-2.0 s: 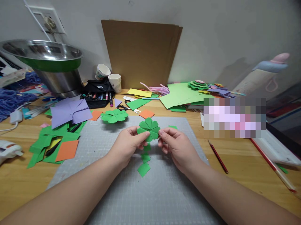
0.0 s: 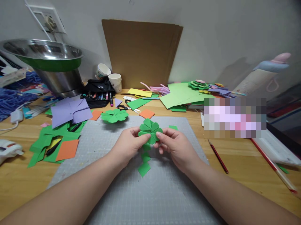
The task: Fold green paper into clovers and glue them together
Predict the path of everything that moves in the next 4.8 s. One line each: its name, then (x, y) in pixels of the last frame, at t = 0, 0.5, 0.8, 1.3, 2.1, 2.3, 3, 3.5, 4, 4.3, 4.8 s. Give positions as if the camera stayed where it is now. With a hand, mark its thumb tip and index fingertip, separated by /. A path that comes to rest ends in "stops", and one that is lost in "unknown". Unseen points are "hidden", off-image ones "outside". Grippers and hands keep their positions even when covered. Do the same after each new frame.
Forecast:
green paper clover: (150, 131) (152, 130) (151, 133) (150, 139) (150, 140) (152, 137) (156, 132) (155, 134) (155, 133) (154, 134) (154, 136)
left hand: (153, 135)/(153, 136) (156, 136)/(154, 137) (160, 139)/(156, 137) (152, 130)/(148, 134) (150, 130)/(147, 135) (152, 129)/(148, 133) (157, 136)/(149, 139) (159, 137)/(151, 139) (157, 136)/(149, 139) (157, 136)/(153, 139) (156, 139)/(150, 141)
right hand: (155, 133)/(155, 136) (154, 134)/(153, 136) (154, 133)/(153, 138) (151, 137)/(150, 141) (152, 137)/(153, 145) (154, 134)/(154, 139) (157, 131)/(158, 136) (155, 132)/(156, 138) (156, 133)/(156, 139) stops

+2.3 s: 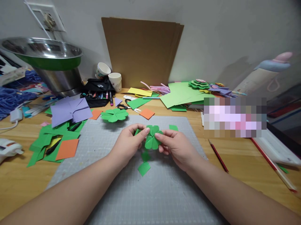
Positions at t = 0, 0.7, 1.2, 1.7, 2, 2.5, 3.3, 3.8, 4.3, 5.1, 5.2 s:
green paper clover: (152, 137) (156, 132) (155, 133) (155, 133) (154, 134) (154, 135) (155, 140) stops
small folded green paper leaf: (137, 132) (140, 136) (141, 137) (140, 137) (141, 136) (143, 137) (144, 140) (144, 140) (143, 139) (141, 138) (141, 138)
left hand: (152, 128)/(148, 132) (157, 136)/(149, 139) (159, 137)/(151, 139) (157, 136)/(149, 138) (157, 136)/(153, 138) (156, 138)/(150, 141) (156, 144)/(150, 146) (156, 144)/(150, 146) (156, 144)/(150, 145) (156, 139)/(151, 139) (156, 139)/(151, 141)
right hand: (154, 133)/(155, 139) (157, 130)/(158, 136) (156, 132)/(156, 137) (156, 132)/(156, 138) (155, 133)/(155, 139) (154, 135)/(156, 140) (157, 130)/(162, 138) (157, 132)/(162, 138) (156, 132)/(162, 138) (154, 135)/(158, 136) (154, 134)/(157, 134)

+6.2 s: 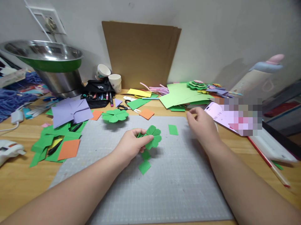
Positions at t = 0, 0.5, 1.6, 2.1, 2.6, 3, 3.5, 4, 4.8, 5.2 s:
green paper clover: (153, 137) (151, 133) (156, 132) (156, 132) (158, 131) (162, 125) (159, 128) (152, 136) (154, 132) (153, 132)
small folded green paper leaf: (141, 135) (140, 132) (141, 135) (141, 134) (142, 134) (139, 131) (143, 127) (143, 135) hidden hidden
left hand: (156, 136)/(150, 139) (154, 132)/(151, 134) (157, 135)/(148, 137) (156, 134)/(149, 138) (155, 132)/(149, 132) (143, 132)/(144, 125) (146, 123)/(143, 122) (149, 129)/(143, 129) (150, 130)/(144, 132) (151, 132)/(145, 126)
right hand: (187, 114)/(187, 116) (155, 132)/(154, 136) (156, 132)/(155, 137) (157, 131)/(159, 136) (157, 130)/(158, 136) (163, 123)/(164, 129) (159, 127)/(161, 132) (153, 134)/(159, 143) (155, 132)/(159, 138) (156, 131)/(159, 137)

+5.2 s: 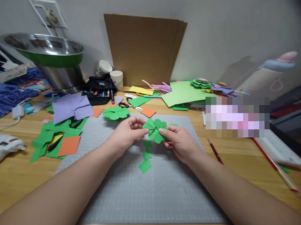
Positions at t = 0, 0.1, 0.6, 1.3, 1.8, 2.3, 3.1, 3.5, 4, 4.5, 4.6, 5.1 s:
green paper clover: (155, 130) (156, 130) (156, 130) (156, 131) (156, 133) (155, 130) (156, 128) (153, 130) (157, 138) (156, 138) (156, 139) (155, 140)
left hand: (152, 131)/(147, 124) (153, 130)/(147, 123) (154, 128)/(146, 123) (152, 126)/(145, 127) (154, 128)/(146, 131) (156, 130)/(151, 134) (155, 129)/(151, 134) (156, 131)/(152, 134) (160, 141)/(154, 144) (160, 142)/(155, 144) (160, 142)/(154, 146) (159, 144)/(151, 148)

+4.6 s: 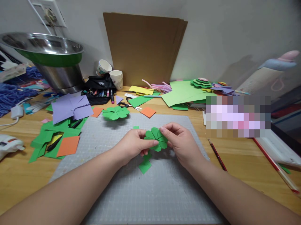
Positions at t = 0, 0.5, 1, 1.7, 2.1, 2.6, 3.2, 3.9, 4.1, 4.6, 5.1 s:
green paper clover: (156, 139) (155, 140) (157, 142) (157, 150) (157, 150) (157, 150) (157, 148) (153, 131) (154, 131) (154, 131) (153, 134)
left hand: (159, 143)/(154, 146) (159, 145)/(151, 148) (159, 146)/(153, 149) (157, 154)/(150, 156) (157, 154)/(150, 155) (158, 154)/(151, 154) (157, 152)/(152, 154) (157, 133)/(153, 137) (156, 132)/(152, 137) (156, 132)/(152, 135) (155, 137)/(148, 141)
right hand: (160, 127)/(163, 134) (157, 130)/(157, 131) (159, 128)/(161, 133) (159, 139)/(164, 145) (158, 139)/(164, 145) (157, 140)/(163, 143) (156, 136)/(160, 140) (154, 133)/(154, 136) (155, 132)/(154, 135) (155, 131)/(156, 138) (159, 127)/(161, 130)

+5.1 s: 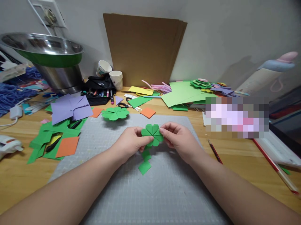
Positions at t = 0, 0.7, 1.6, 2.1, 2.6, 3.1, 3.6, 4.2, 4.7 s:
green paper clover: (152, 134) (154, 134) (149, 130) (151, 130) (151, 132) (152, 135) (155, 131) (156, 127) (156, 127)
left hand: (155, 138)/(148, 142) (156, 139)/(150, 141) (153, 131)/(148, 136) (156, 133)/(151, 136) (158, 135)/(152, 137) (159, 138)/(151, 142) (155, 130)/(150, 134) (154, 129)/(152, 133) (153, 129)/(151, 134)
right hand: (159, 128)/(161, 131) (160, 127)/(163, 132) (156, 130)/(158, 132) (158, 130)/(160, 132) (159, 129)/(163, 136) (158, 129)/(162, 133) (160, 127)/(163, 126) (156, 132)/(157, 138) (155, 133)/(157, 138)

